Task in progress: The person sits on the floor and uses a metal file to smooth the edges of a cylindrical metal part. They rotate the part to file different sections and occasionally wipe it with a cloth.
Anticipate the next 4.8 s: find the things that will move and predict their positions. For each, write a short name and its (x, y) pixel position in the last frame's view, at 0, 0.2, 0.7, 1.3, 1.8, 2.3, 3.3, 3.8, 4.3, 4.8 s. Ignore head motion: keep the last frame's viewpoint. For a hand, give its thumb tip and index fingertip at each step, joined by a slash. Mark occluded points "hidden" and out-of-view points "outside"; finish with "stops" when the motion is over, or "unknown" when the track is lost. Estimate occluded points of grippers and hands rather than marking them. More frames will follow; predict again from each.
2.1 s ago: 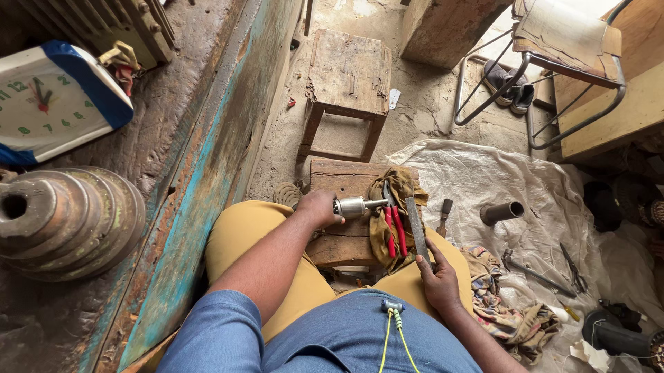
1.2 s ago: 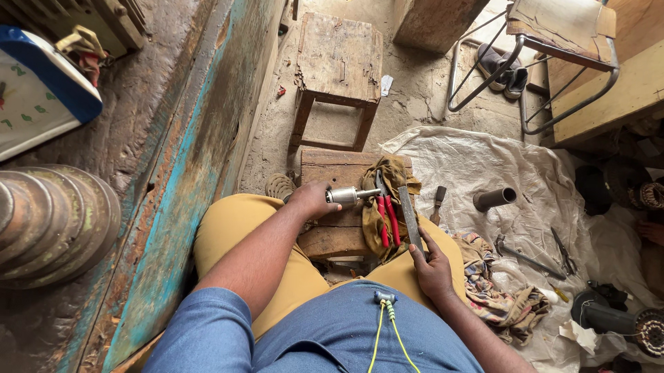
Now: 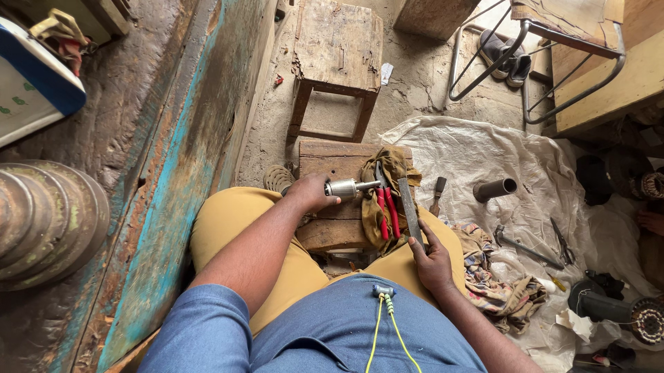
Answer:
flat metal file: (409, 211) (409, 212) (411, 213) (411, 212) (411, 212) (410, 212) (413, 212) (415, 205) (398, 207) (383, 192)
left hand: (339, 204)/(326, 185) (339, 203)/(326, 184) (339, 204)/(326, 185) (338, 205)/(323, 186) (338, 205)/(323, 188) (337, 206)/(323, 188) (339, 204)/(325, 186) (349, 198)/(341, 175) (349, 204)/(334, 171) (345, 209)/(336, 179)
right hand: (410, 241)/(419, 221) (410, 241)/(420, 221) (410, 241)/(421, 220) (410, 241)/(421, 220) (411, 240)/(421, 219) (409, 240)/(420, 220) (411, 240)/(422, 220) (413, 237)/(424, 216) (406, 237)/(412, 212) (389, 216)/(392, 193)

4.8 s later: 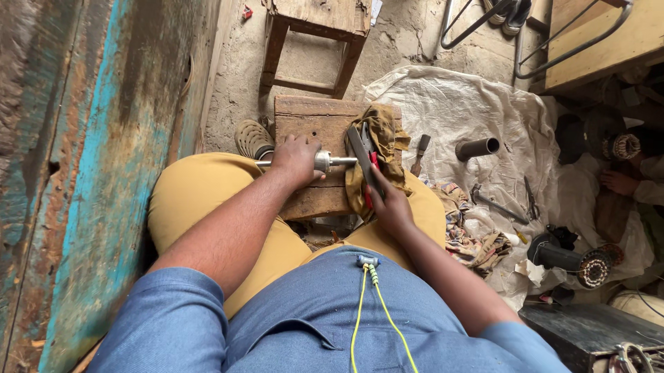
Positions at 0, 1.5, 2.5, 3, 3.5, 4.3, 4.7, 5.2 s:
cylindrical metal rotor with shaft: (321, 161) (320, 135) (312, 153) (315, 141) hidden hidden (268, 118) (271, 129)
flat metal file: (365, 164) (401, 179) (367, 145) (327, 159) hidden hidden (331, 155) (331, 155)
stepped metal cone pulley: outside outside outside outside outside (218, 187) (342, 212) (308, 178)
left hand: (323, 181)/(314, 147) (335, 154)/(322, 116) (325, 173)/(304, 128) (325, 167)/(314, 131) (329, 167)/(320, 133) (329, 158)/(315, 133) (292, 130)/(274, 115) (301, 137)/(274, 117)
right hand: (370, 191)/(374, 166) (399, 218)/(410, 192) (368, 171)/(378, 144) (335, 164)/(340, 131) outside (236, 241)/(227, 155) (343, 229)/(354, 187) (306, 194)/(318, 156)

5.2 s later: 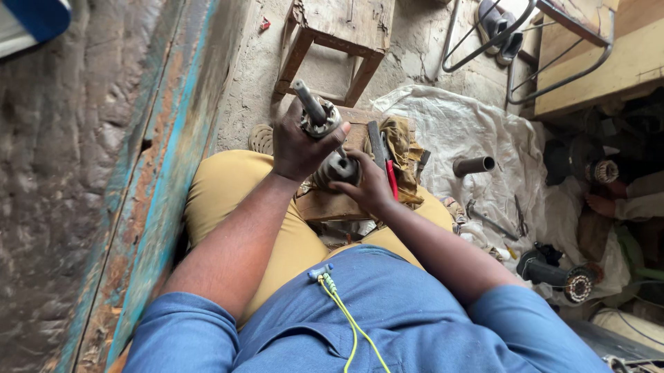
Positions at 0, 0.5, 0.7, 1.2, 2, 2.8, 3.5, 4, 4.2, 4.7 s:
cylindrical metal rotor with shaft: (319, 117) (342, 139) (345, 146) (338, 140) (317, 128) (338, 135) (343, 146) stops
flat metal file: (377, 146) (383, 156) (379, 154) (384, 157) (385, 187) (419, 170) (382, 156) (387, 157) (392, 158) (388, 174)
left hand: (347, 126)/(321, 106) (364, 154)/(343, 124) (358, 165)/(347, 130) (344, 162)/(339, 123) (332, 150)/(319, 115) (353, 153)/(343, 121) (356, 167)/(348, 136) (358, 162)/(347, 135) (363, 161)/(346, 130) (358, 162)/(346, 133)
right hand: (333, 186)/(347, 151) (375, 192)/(389, 168) (377, 197)/(389, 176) (375, 196)/(381, 178) (395, 214)/(387, 200) (397, 211)/(382, 207) (396, 200)/(397, 170) (398, 205)/(399, 174) (403, 206)/(403, 175) (401, 218)/(401, 186)

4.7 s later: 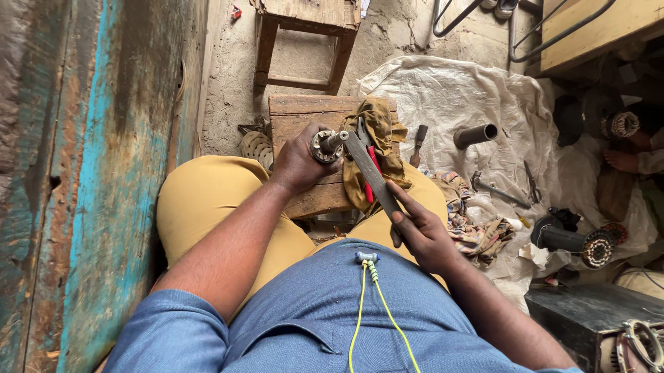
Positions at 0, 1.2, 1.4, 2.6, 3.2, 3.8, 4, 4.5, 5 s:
flat metal file: (372, 176) (356, 146) (363, 165) (368, 171) (366, 172) (362, 167) (361, 166) (358, 164) (355, 157)
right hand: (393, 217)/(391, 182) (373, 180)/(368, 152) (382, 199)/(376, 171) (383, 204)/(383, 172) (376, 202)/(374, 170) (374, 201)/(373, 168) (373, 197)/(371, 164) (374, 198)/(373, 164) (371, 191)/(371, 159)

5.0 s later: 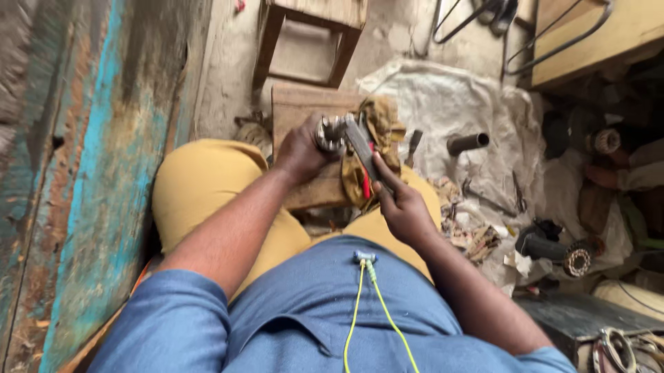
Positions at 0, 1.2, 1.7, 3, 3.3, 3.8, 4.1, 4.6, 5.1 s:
flat metal file: (363, 153) (363, 160) (379, 156) (365, 148) (343, 110) (369, 143) (352, 103) (355, 90) (339, 108)
left hand: (345, 152)/(331, 126) (344, 155)/(332, 122) (352, 156)/(338, 114) (349, 152)/(337, 126) (346, 156)/(332, 127) stops
right hand: (377, 189)/(379, 156) (376, 201)/(378, 165) (389, 201)/(391, 169) (377, 187)/(373, 158) (356, 155)/(353, 129) (376, 179)/(373, 147) (357, 137)/(357, 101) (356, 117)/(360, 86) (356, 157)/(351, 131)

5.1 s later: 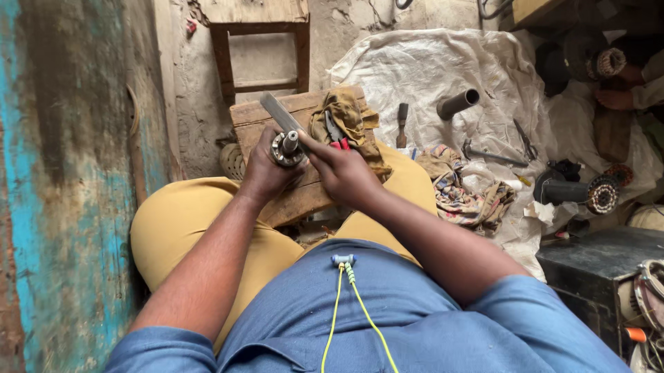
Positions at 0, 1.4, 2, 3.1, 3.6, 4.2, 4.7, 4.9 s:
cylindrical metal rotor with shaft: (288, 148) (289, 148) (282, 148) (281, 149) (283, 146) stops
flat metal file: (285, 120) (282, 105) (349, 156) (327, 162) (320, 134) (303, 116) (297, 122) (294, 124)
right hand: (316, 163)/(304, 139) (301, 128)/(291, 101) (365, 188)/(360, 155) (352, 191)/(338, 157) (356, 140)/(328, 129) (331, 99)/(324, 108) (316, 142)/(321, 135) (325, 127)/(328, 123)

